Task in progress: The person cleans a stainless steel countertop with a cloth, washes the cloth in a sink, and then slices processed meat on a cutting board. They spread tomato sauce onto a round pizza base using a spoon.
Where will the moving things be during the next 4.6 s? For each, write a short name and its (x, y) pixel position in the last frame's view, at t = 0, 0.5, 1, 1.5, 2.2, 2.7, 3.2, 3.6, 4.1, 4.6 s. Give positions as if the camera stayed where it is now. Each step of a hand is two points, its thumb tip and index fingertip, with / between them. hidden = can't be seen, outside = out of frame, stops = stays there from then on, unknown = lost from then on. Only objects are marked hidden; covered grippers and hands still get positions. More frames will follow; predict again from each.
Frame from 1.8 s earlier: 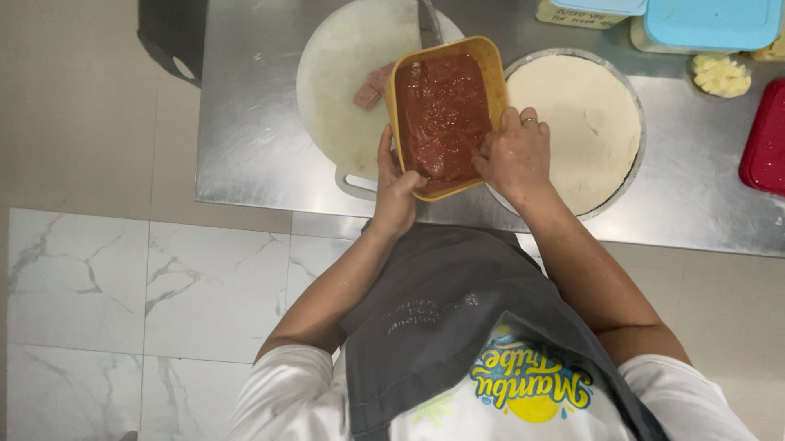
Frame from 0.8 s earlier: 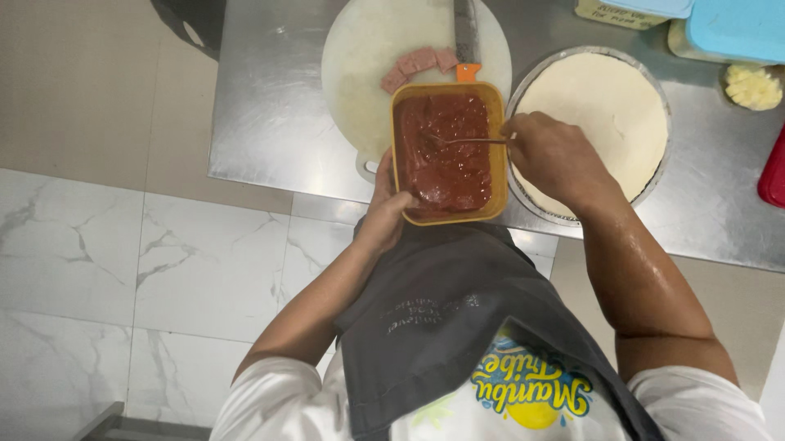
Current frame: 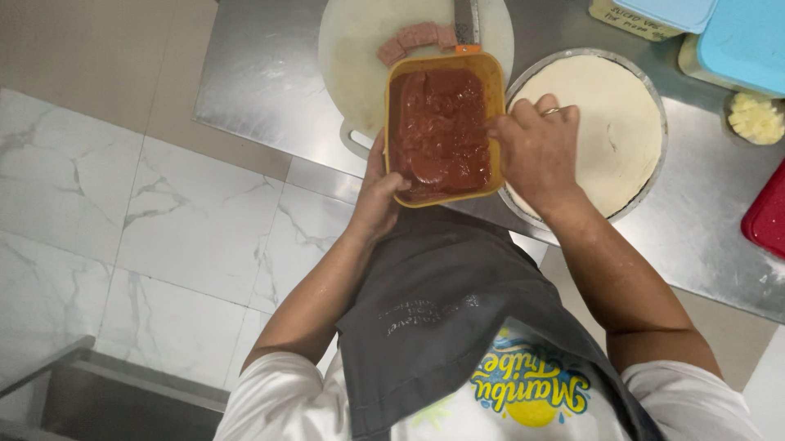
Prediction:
yellow tub of tomato sauce: (444, 129) (492, 133) (513, 115) (525, 119) (560, 125) (520, 99) (543, 103) (504, 67) outside outside
metal spoon: (481, 132) (513, 139) (642, 134) (652, 143) (579, 155) (627, 169) (608, 151) (609, 179) (591, 179) (606, 165)
left hand: (403, 186)/(390, 128) (441, 193)/(429, 129) (460, 170)/(447, 102) (472, 172)/(460, 107) (509, 174)/(492, 110) (472, 158)/(451, 93) (493, 159)/(472, 95) (448, 131)/(457, 91) (453, 16)/outside outside
right hand: (495, 134)/(489, 134) (555, 143)/(553, 141) (673, 172)/(675, 166) (684, 178)/(685, 179) (615, 175)/(611, 172) (661, 193)/(663, 193) (638, 182)/(645, 180) (634, 202)/(630, 197) (614, 204)/(610, 197) (612, 205)/(613, 194)

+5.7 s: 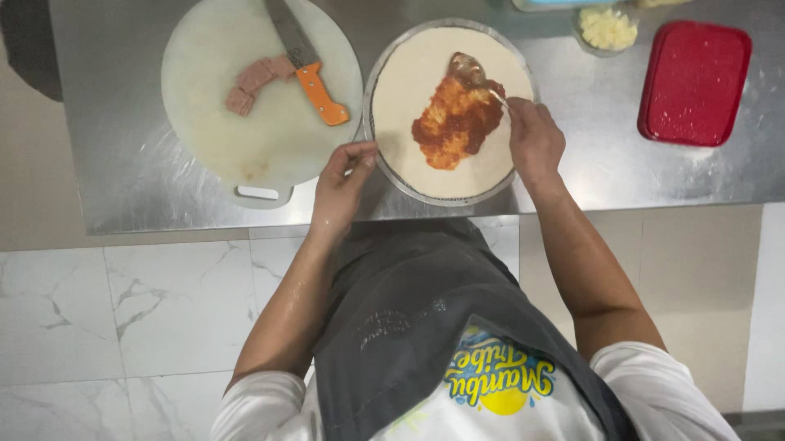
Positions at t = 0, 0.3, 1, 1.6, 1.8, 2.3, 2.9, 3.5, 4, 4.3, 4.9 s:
metal spoon: (486, 86) (450, 147) (469, 98) (523, 101) (486, 139) (489, 100) (494, 76) (430, 112) (436, 120) (487, 80) (499, 123)
left hand: (371, 160)/(372, 149) (350, 181)/(351, 168) (384, 166)/(365, 134) (371, 161)/(361, 132) (370, 160)/(363, 129) (370, 158)/(361, 128) (371, 162)/(362, 130) (373, 163)/(363, 131) (371, 161)/(362, 130) stops
right hand: (513, 113)/(509, 103) (488, 155)/(484, 148) (499, 120)/(494, 114) (547, 125)/(545, 117) (513, 155)/(508, 149) (514, 128)/(508, 122) (513, 105)/(507, 100) (464, 122)/(459, 119) (471, 133)/(466, 126) (506, 110)/(502, 99) (520, 144)/(517, 134)

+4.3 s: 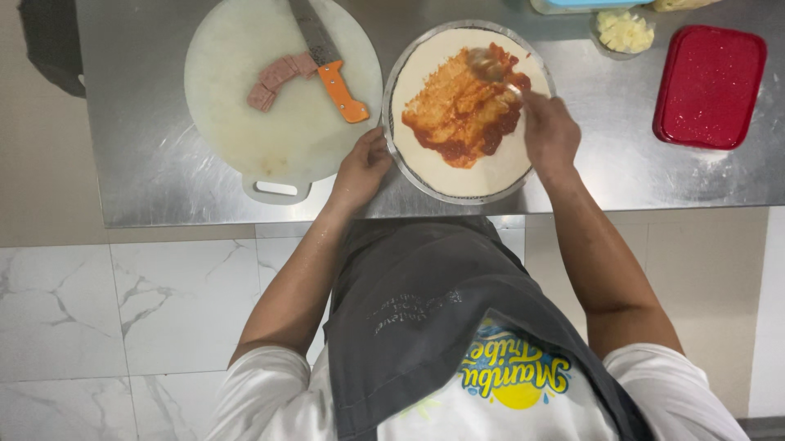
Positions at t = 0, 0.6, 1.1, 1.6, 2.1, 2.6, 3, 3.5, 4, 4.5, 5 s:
metal spoon: (505, 81) (516, 123) (505, 149) (520, 135) (529, 92) (522, 79) (454, 103) (488, 107) (484, 80) (447, 96) (457, 116)
right hand: (524, 111)/(519, 100) (537, 145)/(534, 134) (540, 174)/(530, 162) (555, 150)/(549, 148) (556, 111)/(550, 109) (544, 103)/(539, 96) (488, 126)/(479, 113) (515, 140)/(509, 129) (492, 116)/(489, 101) (476, 128)/(472, 109) (498, 151)/(486, 140)

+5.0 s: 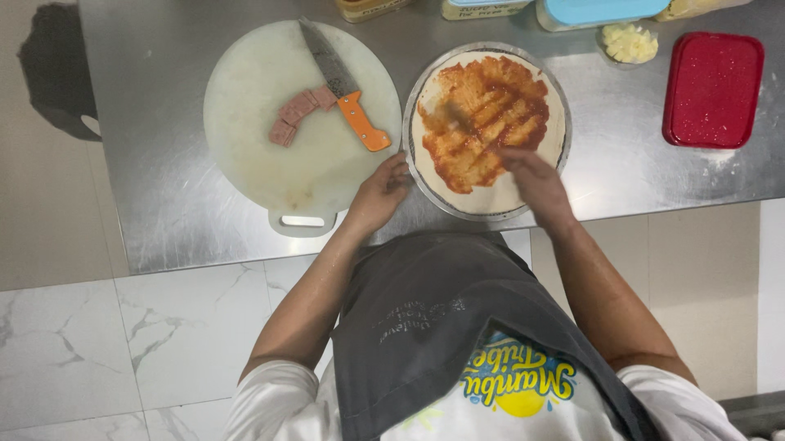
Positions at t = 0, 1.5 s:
metal spoon: (476, 135) (506, 95)
right hand: (519, 167)/(506, 156) (525, 126)/(517, 108)

